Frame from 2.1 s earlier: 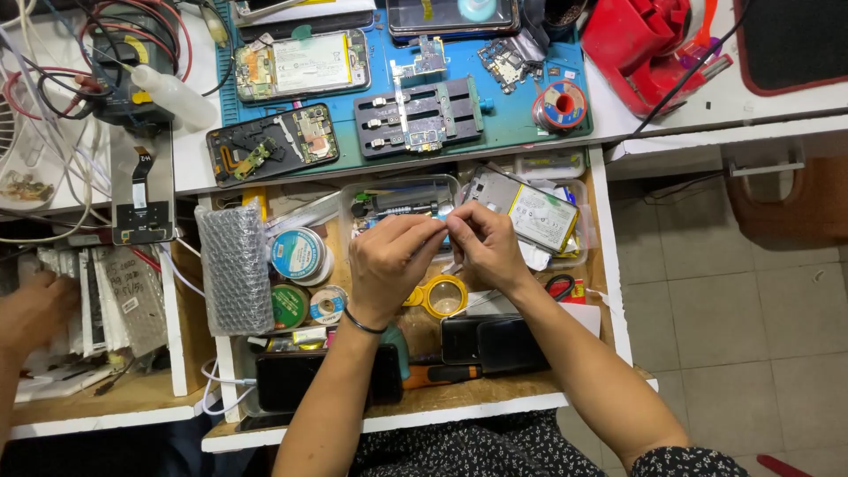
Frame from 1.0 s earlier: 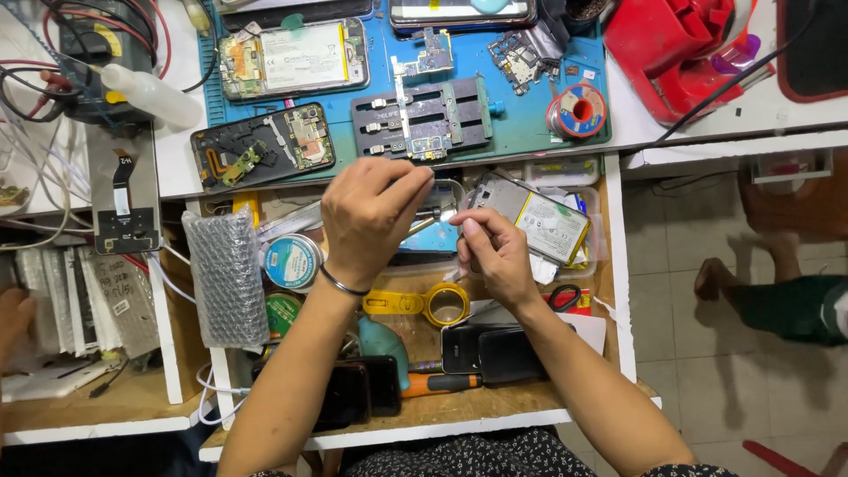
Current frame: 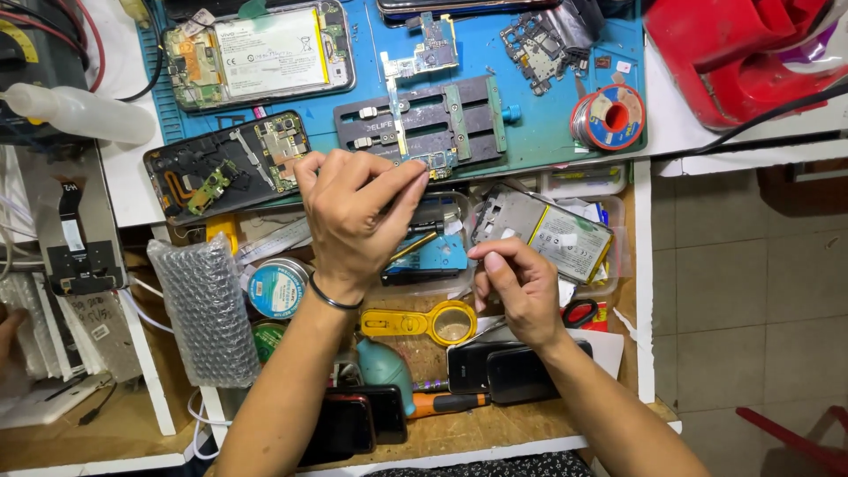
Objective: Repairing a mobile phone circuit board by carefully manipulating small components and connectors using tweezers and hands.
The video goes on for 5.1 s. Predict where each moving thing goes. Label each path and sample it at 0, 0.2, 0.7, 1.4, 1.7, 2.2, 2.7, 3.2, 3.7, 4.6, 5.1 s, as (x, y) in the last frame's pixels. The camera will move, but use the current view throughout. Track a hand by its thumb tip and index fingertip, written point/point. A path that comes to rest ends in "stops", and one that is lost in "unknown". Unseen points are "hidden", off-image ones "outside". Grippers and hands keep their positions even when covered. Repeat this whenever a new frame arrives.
left hand: (421, 173)/(423, 175) (425, 175)/(427, 177) (437, 176)/(439, 178) (438, 171)/(437, 179) (436, 171)/(437, 176) (428, 261)/(440, 240) (508, 352)/(511, 343) (501, 352)/(492, 350) stops
right hand: (491, 258)/(470, 257) (490, 258)/(469, 257) (489, 257)/(470, 256) (488, 257)/(469, 256) (489, 257)/(470, 255) (493, 250)/(474, 249) (494, 229)/(481, 210) (472, 199)/(448, 178) (471, 205)/(446, 184) (464, 196)/(441, 182) (465, 191)/(437, 183)

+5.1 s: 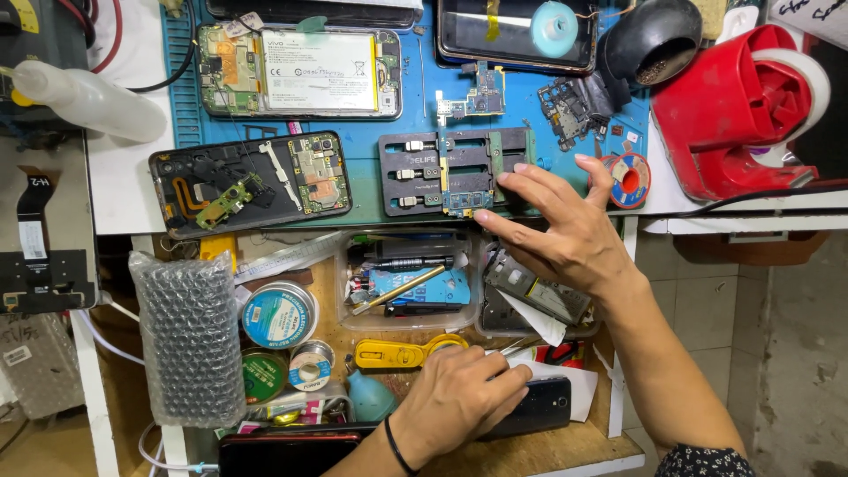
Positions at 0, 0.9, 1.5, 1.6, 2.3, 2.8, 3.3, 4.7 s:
right hand: (501, 226)/(478, 217) (501, 226)/(479, 216) (504, 227)/(479, 214) (505, 227)/(482, 214) (506, 229)/(480, 214) (513, 225)/(498, 195) (503, 240)/(481, 214) (502, 241)/(480, 215)

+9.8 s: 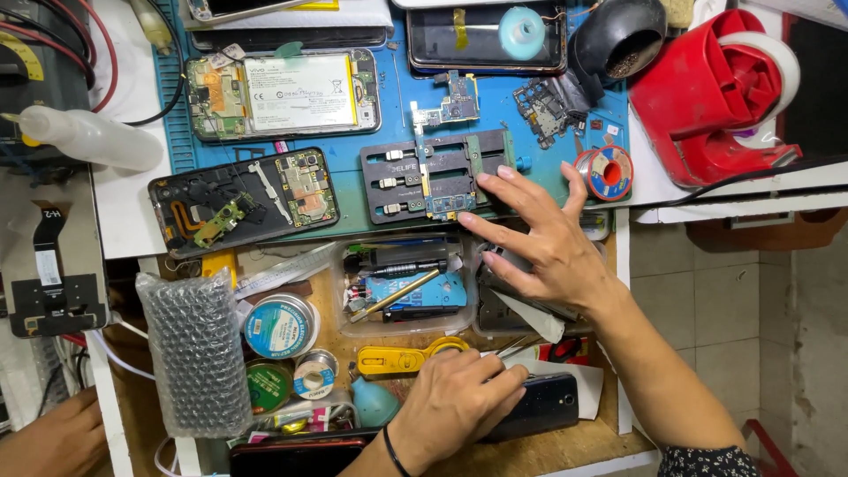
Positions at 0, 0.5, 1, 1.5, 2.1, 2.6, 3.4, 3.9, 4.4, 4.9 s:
left hand: (524, 383)/(515, 376) (522, 383)/(515, 378) (523, 382)/(514, 378) (528, 386)/(491, 401) (453, 299)/(446, 262) (411, 250)/(438, 215) (425, 248)/(456, 220) (430, 250)/(459, 215) (429, 251)/(457, 216) (431, 248)/(465, 216)
right hand: (487, 252)/(462, 220) (485, 252)/(460, 220) (489, 249)/(469, 207) (515, 238)/(535, 257) (490, 224)/(481, 184) (462, 177)/(429, 161) (496, 175)/(451, 156) (577, 277)/(553, 253) (575, 269)/(552, 248) (570, 271)/(546, 250)

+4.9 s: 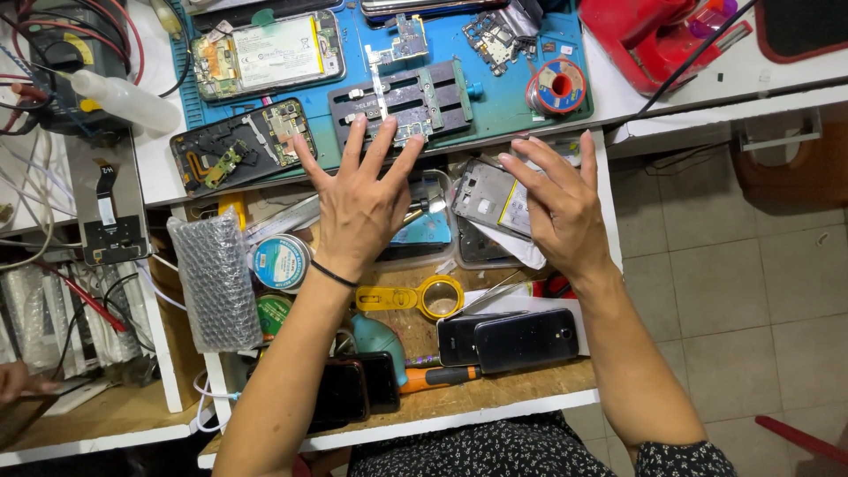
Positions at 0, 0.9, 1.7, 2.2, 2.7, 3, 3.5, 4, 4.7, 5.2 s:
curved metal tweezers: (488, 295) (488, 295) (488, 295) (488, 295) (488, 295) (488, 295) (488, 295) (508, 291) (368, 161) (368, 168)
left hand: (401, 176)/(421, 137) (394, 172)/(422, 137) (418, 142)/(413, 142) (420, 144)/(415, 140) (418, 141)/(412, 138) (387, 214)/(409, 205) (399, 249)/(406, 243) (480, 298)/(483, 299) (353, 194)/(363, 182) (357, 188)/(359, 162)
right hand: (527, 181)/(498, 160) (526, 182)/(499, 162) (527, 184)/(500, 161) (524, 185)/(499, 164) (530, 188)/(505, 162) (516, 184)/(506, 163) (532, 179)/(526, 151) (543, 178)/(532, 151) (474, 159)/(458, 144) (427, 141)/(410, 119)

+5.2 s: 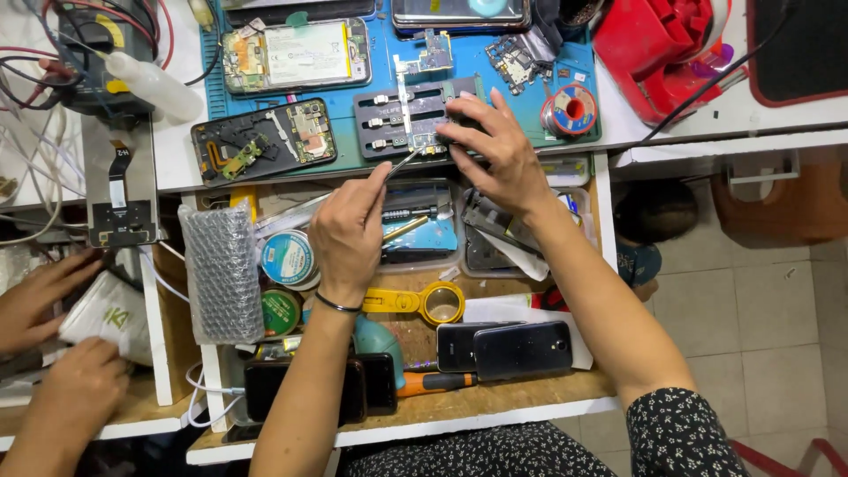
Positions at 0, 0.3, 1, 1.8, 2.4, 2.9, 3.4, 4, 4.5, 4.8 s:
curved metal tweezers: (395, 170) (397, 164) (407, 158) (406, 153) stops
left hand: (382, 188)/(387, 164) (380, 186)/(392, 169) (386, 198)/(400, 175) (388, 197)/(401, 172) (388, 195)/(402, 172) (387, 196)/(401, 173) (386, 194)/(398, 171) stops
right hand: (451, 149)/(439, 127) (447, 151)/(440, 133) (444, 151)/(447, 141) (447, 147)/(444, 145) (447, 148)/(444, 146) (447, 147)/(444, 145) (446, 147)/(441, 147) (447, 148)/(440, 149) (449, 147)/(440, 148) (454, 144)/(447, 130)

